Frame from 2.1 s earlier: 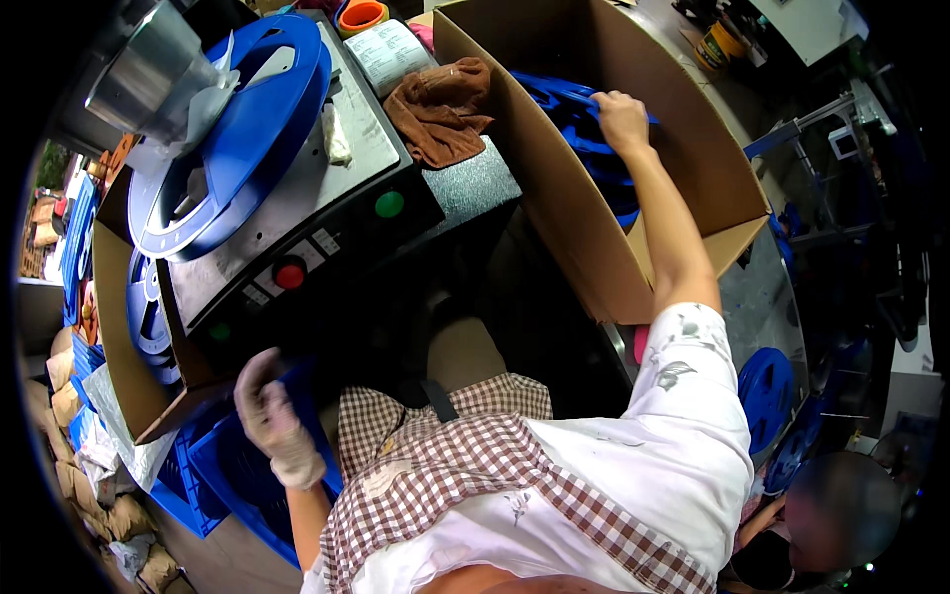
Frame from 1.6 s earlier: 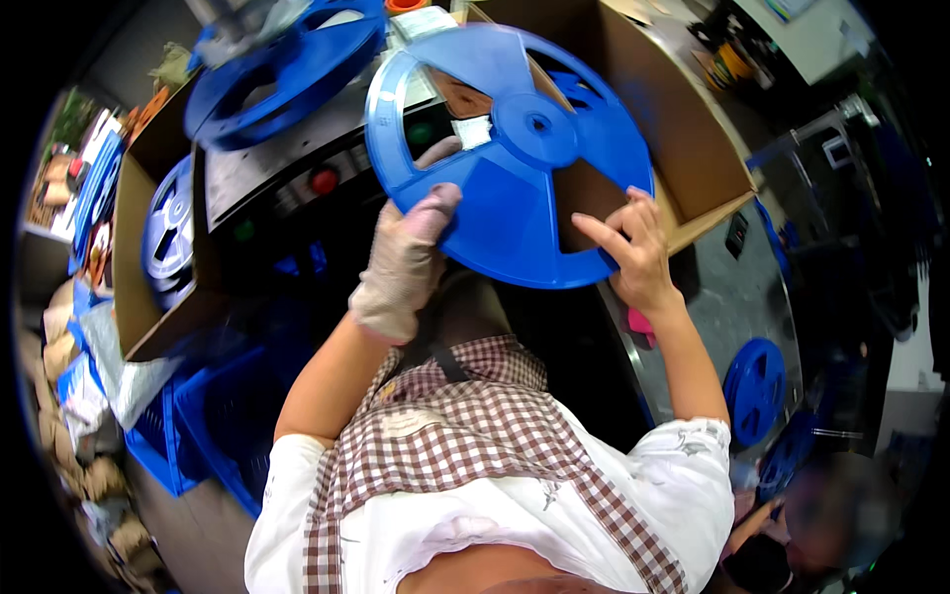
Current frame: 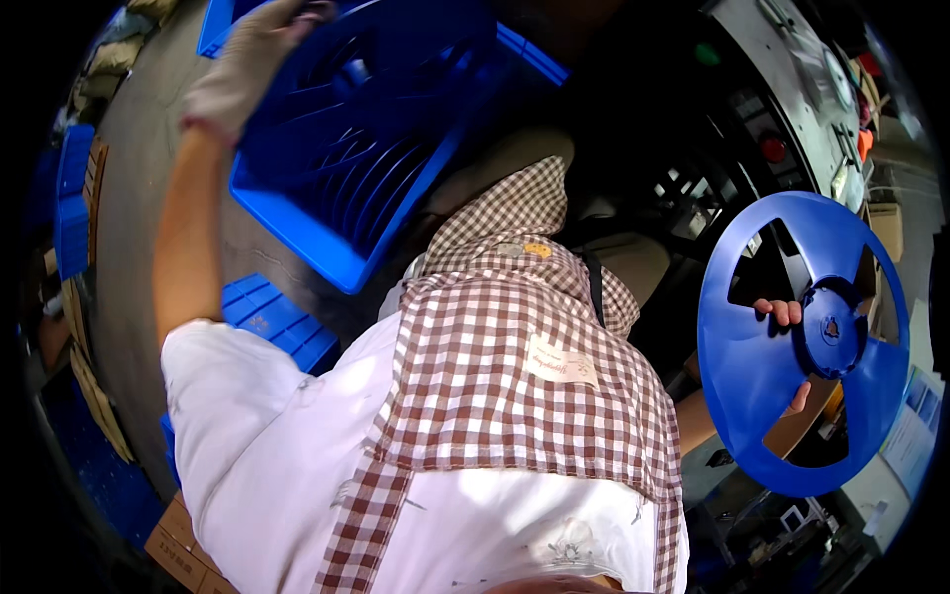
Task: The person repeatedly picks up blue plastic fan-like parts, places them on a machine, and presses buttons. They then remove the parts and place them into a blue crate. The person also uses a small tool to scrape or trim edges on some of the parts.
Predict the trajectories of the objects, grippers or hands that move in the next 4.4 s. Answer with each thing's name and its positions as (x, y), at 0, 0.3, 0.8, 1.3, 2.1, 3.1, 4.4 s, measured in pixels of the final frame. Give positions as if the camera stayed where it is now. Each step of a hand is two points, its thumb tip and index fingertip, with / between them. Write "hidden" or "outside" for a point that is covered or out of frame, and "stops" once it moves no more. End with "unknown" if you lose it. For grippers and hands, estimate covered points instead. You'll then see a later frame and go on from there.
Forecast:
assembled blue plastic reel: (364, 82) (369, 114) (396, 77) hidden hidden hidden hidden
blue reel half with raised hub: (806, 339) (815, 366) (817, 359) (837, 370) (886, 373) (782, 306) (713, 219)
flat blue reel half: hidden hidden hidden outside outside (749, 225) (632, 145)
left hand: (278, 21)/(296, 10) (345, 42)/(343, 32) (366, 38)/(367, 24) outside unknown
right hand: (808, 385)/(806, 308) (816, 408)/(820, 325) (805, 396)/(805, 324) (810, 405)/(813, 342) (857, 403)/(858, 330) (774, 327)/(797, 263) (755, 287)/(784, 227)

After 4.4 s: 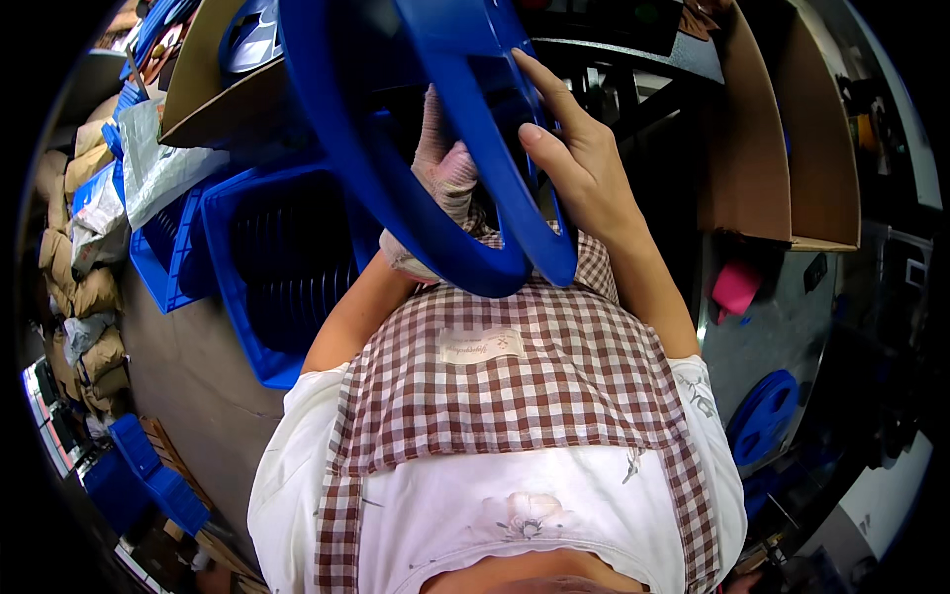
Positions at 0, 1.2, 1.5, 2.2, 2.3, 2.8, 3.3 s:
blue reel half with raised hub: (497, 111) outside outside outside outside stops
flat blue reel half: (401, 126) (519, 46) outside outside outside outside outside
left hand: (481, 133)/(453, 80) (496, 2)/outside outside outside outside (392, 37)/(359, 1) (337, 62)/(319, 51)
right hand: (522, 134)/(522, 59) (613, 18)/outside outside outside unknown

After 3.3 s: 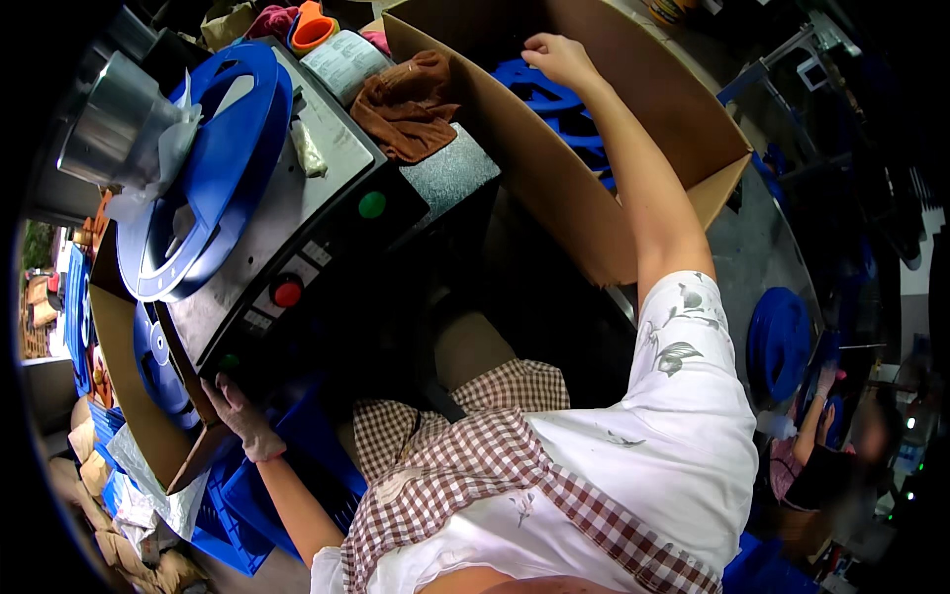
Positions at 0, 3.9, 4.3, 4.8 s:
blue reel half with raised hub: (552, 107) (678, 300) (707, 319) (578, 266)
flat blue reel half: (163, 356) (163, 356) (138, 396) (103, 483)
left hand: (224, 381)/(208, 373) (116, 433)/(101, 426) (152, 441)/(122, 433) (110, 516)/(79, 484)
right hand: (516, 55)/(520, 44) (700, 381)/(606, 343) (721, 392)/(643, 350) (555, 388)/(466, 329)

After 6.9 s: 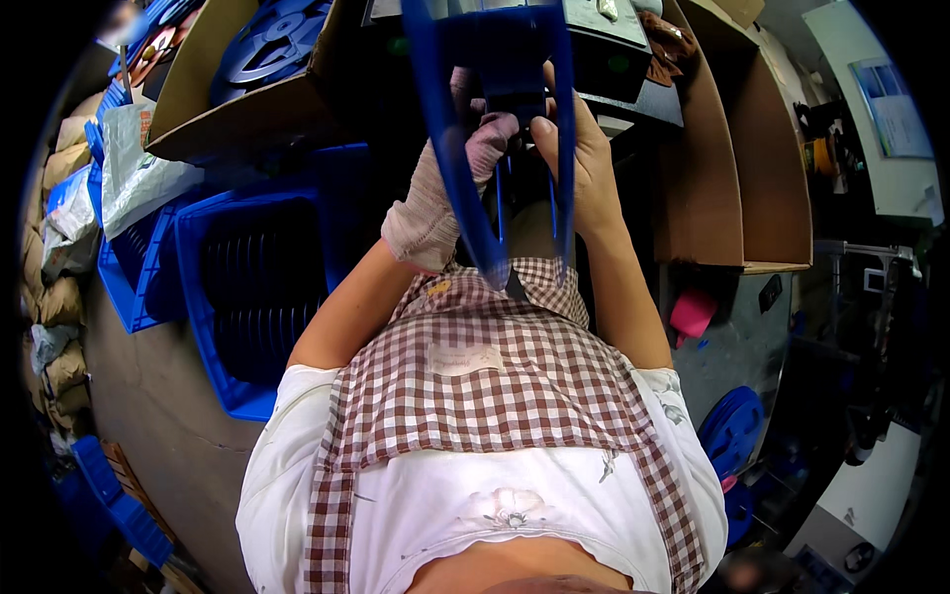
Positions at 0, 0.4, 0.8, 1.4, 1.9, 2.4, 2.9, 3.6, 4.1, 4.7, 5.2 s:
blue reel half with raised hub: (561, 119) (542, 56) outside outside outside outside outside outside (369, 137) (294, 317) (283, 324)
flat blue reel half: (453, 119) (512, 92) outside outside outside outside outside outside (366, 154) (286, 319) (273, 326)
blue reel half with raised hub: hidden hidden hidden hidden hidden (730, 184) (776, 194) (877, 229) (826, 324) (699, 267) (735, 249)
left hand: (514, 124)/(501, 79) (534, 82)/(546, 63) outside (392, 30)/(388, 5) (388, 107)/(360, 66) (324, 120)/(301, 101) (365, 114)/(350, 89) outside unknown
right hand: (530, 125)/(540, 65) (604, 77)/(602, 7) outside outside (628, 114)/(665, 85) (743, 147)/(749, 143) (685, 164)/(689, 159) (877, 247)/(847, 201) (838, 415)/(813, 337) (820, 321)/(762, 255) (808, 320)/(748, 241)

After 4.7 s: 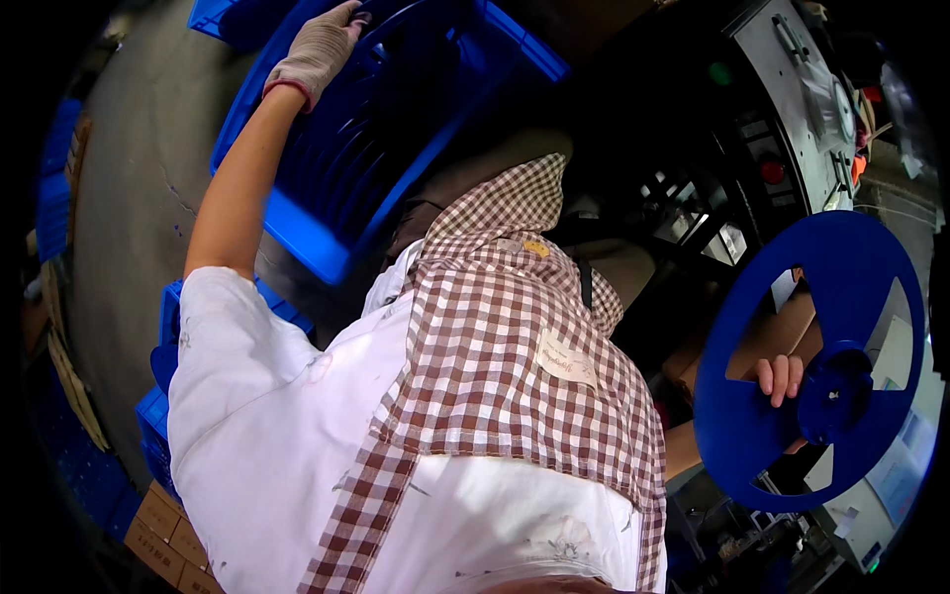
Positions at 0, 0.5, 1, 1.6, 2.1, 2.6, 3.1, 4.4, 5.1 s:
blue reel half with raised hub: (398, 82) (376, 78) hidden hidden hidden hidden hidden hidden hidden
flat blue reel half: (383, 77) (361, 72) hidden hidden hidden hidden hidden hidden hidden
blue reel half with raised hub: (816, 371) (808, 377) (834, 462) (840, 488) (853, 441) (824, 156) (772, 132) (811, 85) (815, 18)
flat blue reel half: outside outside outside outside hidden outside (670, 32) (748, 78) (789, 25)
left hand: (351, 23)/(350, 6) (376, 47)/(377, 38) unknown
right hand: (799, 451)/(810, 393) (785, 448)/(800, 380) (782, 519)/(817, 454) (779, 544)/(830, 470) (820, 483)/(849, 400) (842, 175)/(849, 111) (804, 160)/(822, 114) (847, 151)/(856, 108) unknown

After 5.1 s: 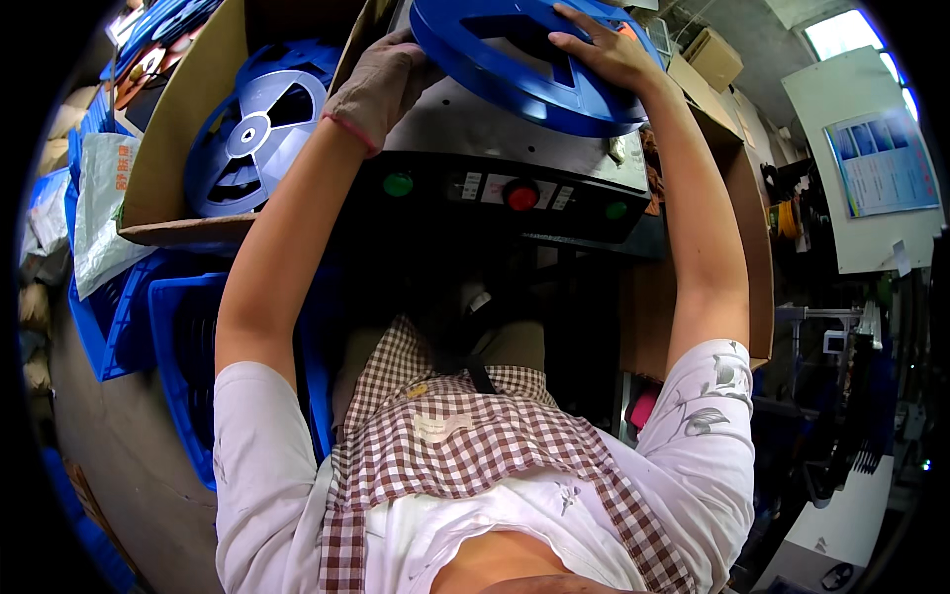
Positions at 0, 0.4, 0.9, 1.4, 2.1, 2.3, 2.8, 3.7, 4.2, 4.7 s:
blue reel half with raised hub: (534, 45) (522, 48) (528, 60) (528, 60) (528, 60) (528, 60) (519, 36) (278, 397) (261, 399) hidden
flat blue reel half: (524, 71) (513, 75) (508, 84) (508, 84) (508, 84) (508, 84) (507, 60) (268, 392) (250, 395) hidden
blue reel half with raised hub: hidden hidden hidden (690, 268) (739, 261) (809, 281) (774, 392) (705, 394) (700, 382) (759, 374)
left hand: (432, 45)/(442, 25) (408, 94)/(410, 67) (367, 194)/(338, 149) (288, 204)/(271, 175) (334, 190)/(303, 151) (426, 158)/(408, 85) (449, 49)/(466, 25) (221, 379)/(214, 365) (238, 370)/(235, 361) (223, 164)/(201, 158)
right hand: (559, 39)/(576, 10) (558, 38)/(573, 2) (604, 205)/(640, 170) (707, 226)/(715, 223) (747, 256)/(739, 253) (799, 305)/(792, 277) (777, 434)/(768, 393) (765, 415)/(735, 362) (762, 397)/(726, 346) (772, 443)/(741, 386)

